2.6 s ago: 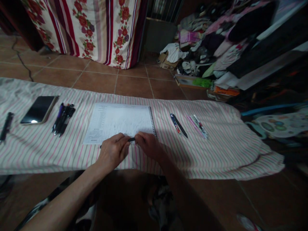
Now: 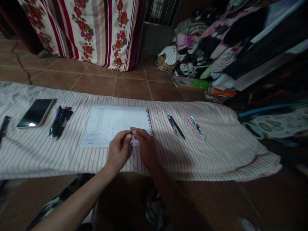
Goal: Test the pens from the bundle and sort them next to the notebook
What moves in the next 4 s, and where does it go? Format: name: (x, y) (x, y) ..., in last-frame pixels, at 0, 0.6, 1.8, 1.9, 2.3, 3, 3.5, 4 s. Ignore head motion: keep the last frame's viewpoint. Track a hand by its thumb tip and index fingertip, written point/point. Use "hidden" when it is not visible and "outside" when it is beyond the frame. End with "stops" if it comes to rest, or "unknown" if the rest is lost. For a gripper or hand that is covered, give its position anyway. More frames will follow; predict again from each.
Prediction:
black click pen: (123, 142) (120, 142) (115, 148) (116, 147) (119, 146) (122, 145) (123, 145) (121, 147)
left hand: (132, 136)/(132, 134) (133, 133)/(131, 141) (126, 142)/(129, 140) (127, 142)/(129, 140) (129, 141)/(132, 133) (135, 140)/(135, 137) (134, 142)/(131, 141) (131, 141)/(133, 136)
right hand: (134, 131)/(130, 129) (132, 133)/(129, 129) (129, 136)/(130, 139) (129, 135)/(131, 139) (132, 132)/(136, 140) (135, 135)/(132, 131) (133, 136)/(135, 139) (133, 133)/(137, 140)

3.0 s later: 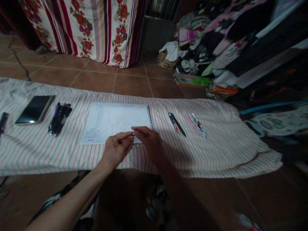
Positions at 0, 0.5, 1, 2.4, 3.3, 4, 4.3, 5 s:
left hand: (135, 137)/(136, 134) (134, 139)/(131, 138) (131, 139)/(133, 133) (131, 138)/(132, 142) (133, 143)/(137, 145) (132, 142)/(136, 144) (131, 143)/(133, 145) (133, 143)/(135, 149)
right hand: (135, 132)/(132, 128) (133, 133)/(135, 136) (134, 130)/(137, 137) (135, 131)/(134, 134) (134, 135)/(134, 138) (135, 133)/(136, 137) stops

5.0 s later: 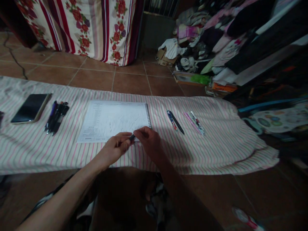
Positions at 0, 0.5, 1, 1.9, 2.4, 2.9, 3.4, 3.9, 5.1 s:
black click pen: (123, 143) (119, 140) (120, 139) (122, 139) (125, 139) (125, 140) (122, 136) (124, 137) (125, 145)
left hand: (131, 140)/(133, 147) (126, 139)/(128, 136) (129, 137)/(130, 138) (135, 135)/(133, 137) (134, 135)/(135, 142) (133, 137)/(134, 141) (131, 136)/(130, 137) (132, 135)/(132, 134) (135, 137)/(134, 146)
right hand: (134, 132)/(135, 135) (133, 132)/(134, 136) (133, 131)/(134, 134) (134, 131)/(130, 127) (136, 131)/(130, 128) (136, 131)/(130, 127) (135, 128)/(130, 127) (137, 127)/(133, 125) (137, 127)/(133, 126)

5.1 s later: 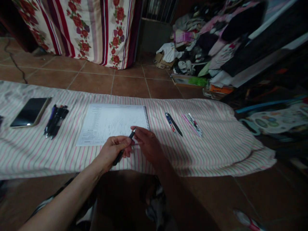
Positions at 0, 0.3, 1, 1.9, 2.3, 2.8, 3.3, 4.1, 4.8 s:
black click pen: (124, 148) (123, 142) (122, 142) (123, 142) (122, 140) (122, 141) (122, 141) (122, 142) (121, 139)
left hand: (134, 139)/(133, 148) (133, 140)/(133, 142) (132, 139)/(131, 143) (134, 139)/(133, 143) (131, 135)/(130, 137) (131, 139)/(131, 139) (132, 139)/(133, 140) (133, 139)/(133, 140) (121, 129)/(126, 129)
right hand: (135, 130)/(131, 128) (135, 130)/(130, 128) (134, 129)/(130, 128) (135, 129)/(130, 126) (134, 131)/(132, 125) (133, 129)/(132, 129) (133, 129)/(131, 129) (134, 130)/(132, 129) (126, 138)/(121, 129)

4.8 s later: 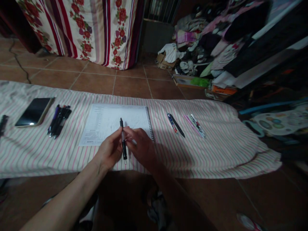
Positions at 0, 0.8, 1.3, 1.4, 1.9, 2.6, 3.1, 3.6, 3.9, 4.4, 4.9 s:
black click pen: (123, 140) (156, 125) (158, 126) (162, 125) (165, 124) (162, 124) (176, 124) (207, 125) (197, 125) (183, 127) (181, 127)
left hand: (123, 129)/(128, 129) (133, 146)/(137, 141) stops
right hand: (128, 139)/(123, 130) (149, 123)/(147, 123) (151, 123)/(149, 121) (154, 122)/(151, 119) (158, 122)/(154, 127) (155, 123)/(153, 125) (168, 121)/(166, 120) (198, 125)/(195, 123) (190, 126)/(199, 122) (180, 126)/(181, 125) (178, 128)/(179, 125)

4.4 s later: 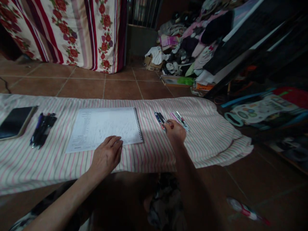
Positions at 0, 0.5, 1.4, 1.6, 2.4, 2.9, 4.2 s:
left hand: (122, 147)/(124, 142) (121, 148)/(124, 142) (121, 147)/(124, 142) (120, 147)/(124, 142) (99, 139)/(106, 132) (63, 133)/(66, 125) (42, 131)/(47, 125)
right hand: (166, 123)/(168, 122) (165, 124)/(165, 122) (164, 125)/(163, 122) (163, 125)/(163, 121) (159, 119)/(159, 115) (150, 114)/(148, 110) (95, 118)/(93, 114)

